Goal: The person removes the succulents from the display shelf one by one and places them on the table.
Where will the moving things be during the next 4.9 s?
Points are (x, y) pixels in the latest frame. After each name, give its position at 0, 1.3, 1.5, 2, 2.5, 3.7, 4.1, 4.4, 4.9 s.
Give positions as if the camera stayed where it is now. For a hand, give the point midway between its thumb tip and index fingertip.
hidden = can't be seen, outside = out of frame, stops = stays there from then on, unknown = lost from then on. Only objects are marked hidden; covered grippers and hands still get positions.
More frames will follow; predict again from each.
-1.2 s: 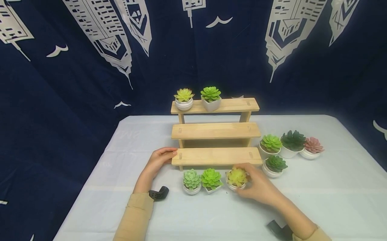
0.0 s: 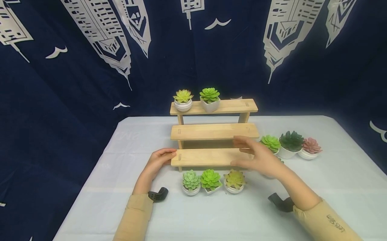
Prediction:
bright green succulent in angular white pot: (210, 100) (210, 100) (210, 99) (210, 99) (216, 104) (247, 122) (266, 128) (278, 135) (290, 147)
right hand: (237, 149) (219, 100) (217, 99) (215, 98) (220, 103) (250, 123) (266, 129) (277, 136) (289, 146)

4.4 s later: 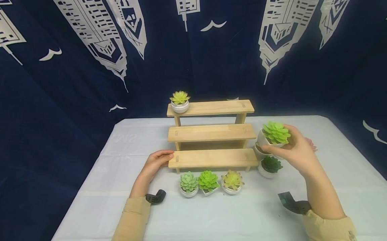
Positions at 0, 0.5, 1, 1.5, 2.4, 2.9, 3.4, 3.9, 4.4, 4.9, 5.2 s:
bright green succulent in angular white pot: (274, 136) (286, 147) (295, 153) (296, 160) (294, 166) stops
right hand: (273, 136) (286, 146) (297, 150) (298, 159) (297, 164) (300, 160) (304, 153) (300, 145) (279, 130) (257, 120) (248, 111)

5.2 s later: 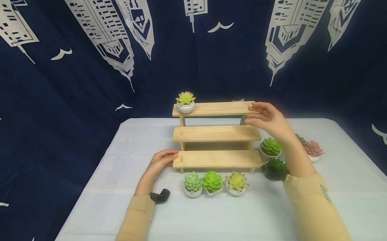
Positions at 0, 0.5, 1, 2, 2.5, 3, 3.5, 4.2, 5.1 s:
yellow-green succulent in ribbed round white pot: (186, 102) (186, 102) (186, 102) (186, 102) (185, 102) (186, 101) (195, 102) (225, 101) (265, 112)
right hand: (254, 112) (241, 96) (225, 90) (197, 97) (192, 100) (191, 101) (200, 102) (231, 102) (272, 111)

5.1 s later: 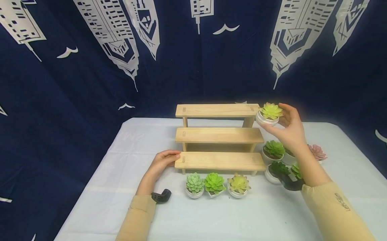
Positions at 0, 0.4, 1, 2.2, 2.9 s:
yellow-green succulent in ribbed round white pot: (269, 114) (289, 125) (317, 141) (335, 170) hidden
right hand: (276, 114) (295, 123) (325, 140) (345, 169) unknown

